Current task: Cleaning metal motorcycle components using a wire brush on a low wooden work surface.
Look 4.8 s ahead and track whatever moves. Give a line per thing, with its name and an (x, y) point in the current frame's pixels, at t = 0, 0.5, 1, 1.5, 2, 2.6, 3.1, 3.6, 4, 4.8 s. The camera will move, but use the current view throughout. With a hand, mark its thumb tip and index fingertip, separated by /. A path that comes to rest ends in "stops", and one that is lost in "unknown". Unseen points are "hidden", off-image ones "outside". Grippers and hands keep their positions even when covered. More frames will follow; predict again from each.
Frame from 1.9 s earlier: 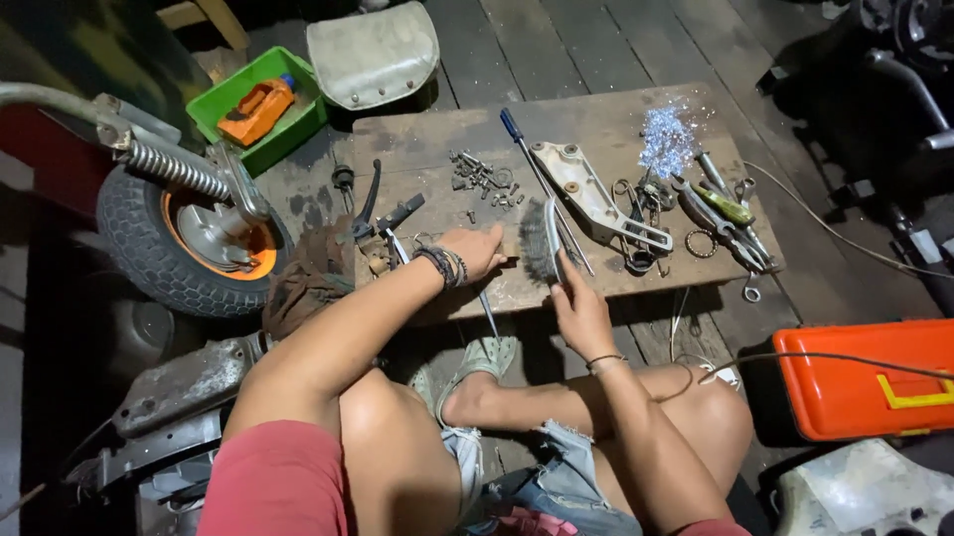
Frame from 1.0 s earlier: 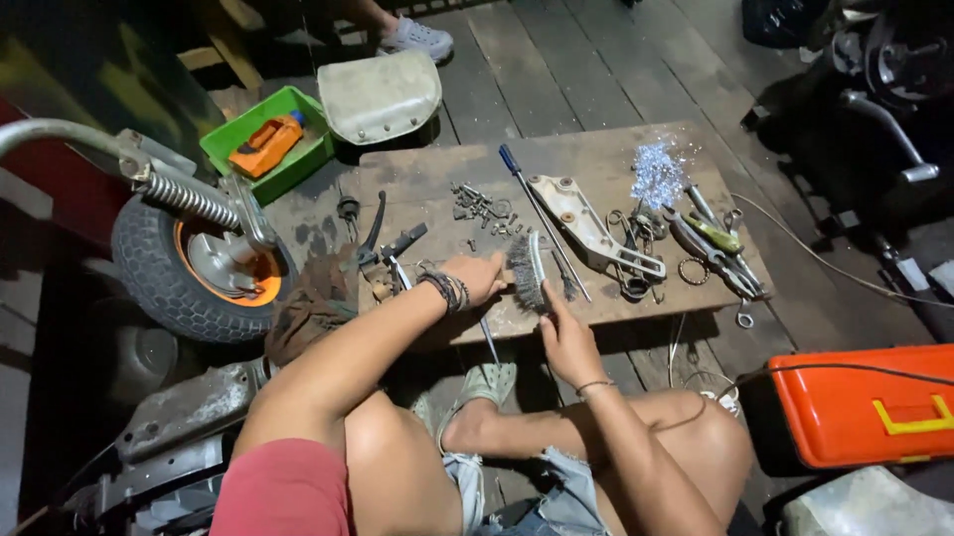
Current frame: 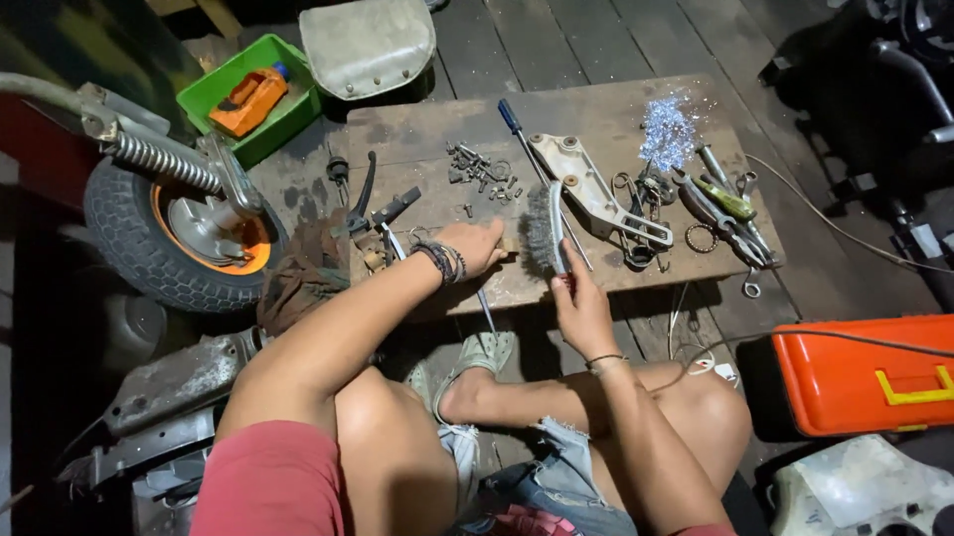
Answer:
wire brush with red handle: (556, 237) (539, 248) (545, 245) (551, 241) (535, 241) (546, 237) (534, 243) (543, 245) (552, 241) (548, 238)
right hand: (556, 284)/(562, 241) (547, 293)/(547, 253) (551, 291)/(551, 249) (554, 289)/(558, 246) (543, 290)/(542, 248) (551, 286)/(556, 242) (542, 290)/(543, 250) (549, 289)/(549, 251) (558, 287)/(562, 245) (553, 285)/(558, 242)

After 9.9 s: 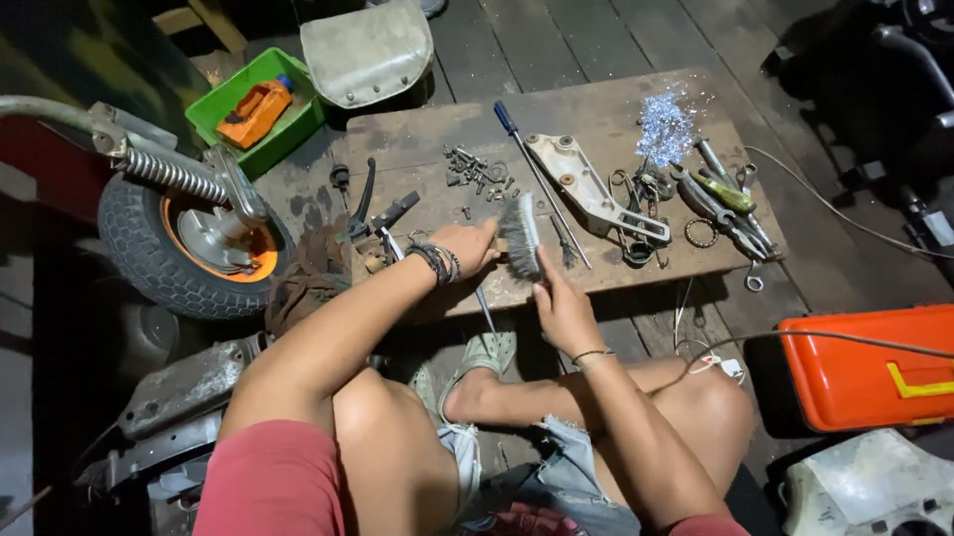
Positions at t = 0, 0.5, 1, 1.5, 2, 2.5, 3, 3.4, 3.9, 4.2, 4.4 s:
wire brush with red handle: (529, 243) (536, 246) (540, 234) (533, 246) (543, 238) (523, 239) (532, 245) (537, 244) (537, 238) (546, 242) (572, 225)
small brass-colored metal bracket: (499, 246) (499, 247) (503, 245) (500, 245) (500, 244) (494, 245) (498, 245) (499, 245) (496, 245) (498, 242) (500, 220)
left hand: (493, 249)/(483, 240) (489, 252)/(478, 242) (492, 251)/(482, 237) (490, 250)/(480, 238) (491, 251)/(479, 240) (492, 250)/(479, 241) (488, 252)/(476, 241) (487, 250)/(476, 241) (490, 251)/(478, 240) (484, 249)/(477, 235) (490, 230)/(479, 213)
right hand: (538, 290)/(540, 247) (543, 290)/(545, 252) (542, 282)/(549, 237) (538, 291)/(539, 254) (547, 285)/(551, 243) (534, 286)/(535, 243) (539, 292)/(538, 255) (543, 288)/(543, 250) (542, 283)/(545, 240) (553, 286)/(555, 247) (573, 267)/(597, 238)

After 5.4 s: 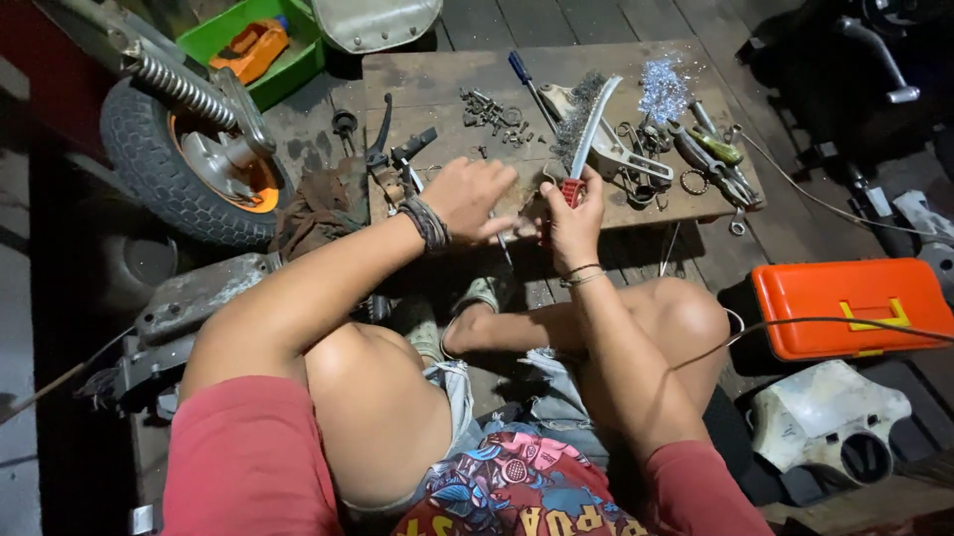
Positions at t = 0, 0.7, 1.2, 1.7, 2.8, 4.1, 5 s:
wire brush with red handle: (581, 146) (541, 147) (540, 151) (566, 152) (574, 157) stops
small brass-colored metal bracket: (531, 191) (513, 206) (513, 205) (522, 191) (529, 203) (528, 209) (527, 211)
left hand: (517, 219)/(511, 174) (508, 187)/(505, 172) (514, 191)/(507, 187) (497, 176)/(490, 180) (515, 201)/(505, 187) stops
right hand: (553, 182)/(579, 166) (527, 207)/(550, 163) (522, 209)/(546, 170) (548, 194)/(571, 174) (555, 200)/(573, 182) stops

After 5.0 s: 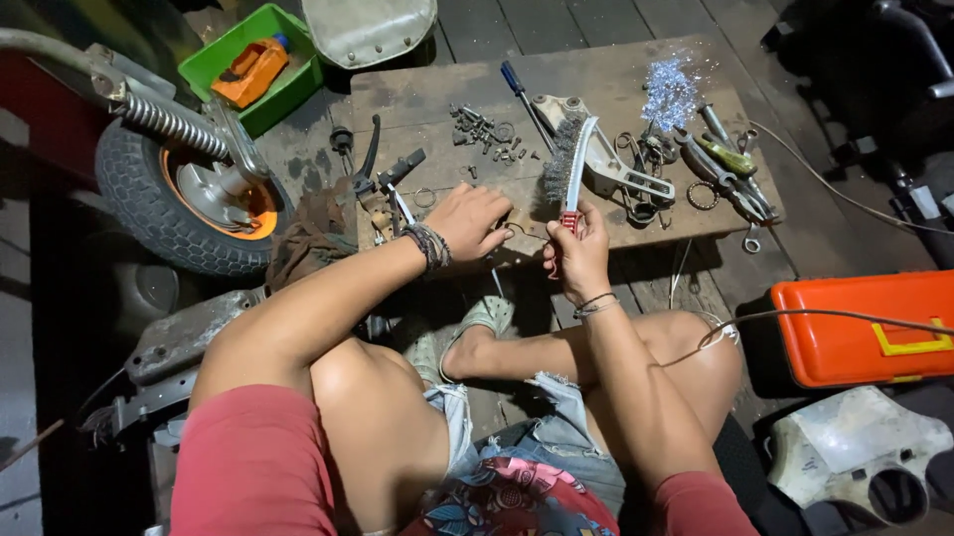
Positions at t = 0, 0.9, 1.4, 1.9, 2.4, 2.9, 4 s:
wire brush with red handle: (572, 180) (572, 179) (571, 180) (571, 179) (571, 180) (559, 183) (539, 199)
small brass-colored metal bracket: (525, 234) (525, 233) (524, 234) (524, 235) (524, 235) (509, 202) (507, 201)
left hand: (510, 232)/(501, 212) (509, 232)/(500, 214) (510, 232)/(499, 213) (509, 234)/(500, 214) (510, 233)/(499, 216) (499, 210)/(490, 199) (495, 206)/(484, 197)
right hand: (553, 224)/(574, 203) (553, 223)/(574, 201) (553, 224)/(573, 202) (553, 225)/(575, 203) (553, 225)/(573, 203) (555, 224)/(569, 200) (549, 245)/(551, 208)

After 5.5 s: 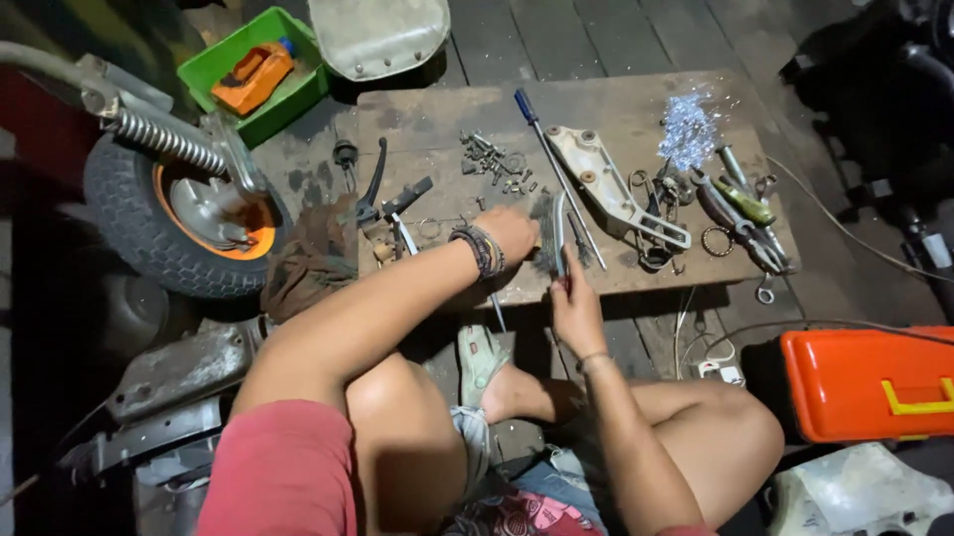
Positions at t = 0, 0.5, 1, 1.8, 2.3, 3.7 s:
right hand: (555, 287)/(564, 246) (556, 295)/(560, 251) (560, 299)/(563, 254) (569, 313)/(569, 267) (566, 306)/(568, 259) (564, 296)/(561, 252)

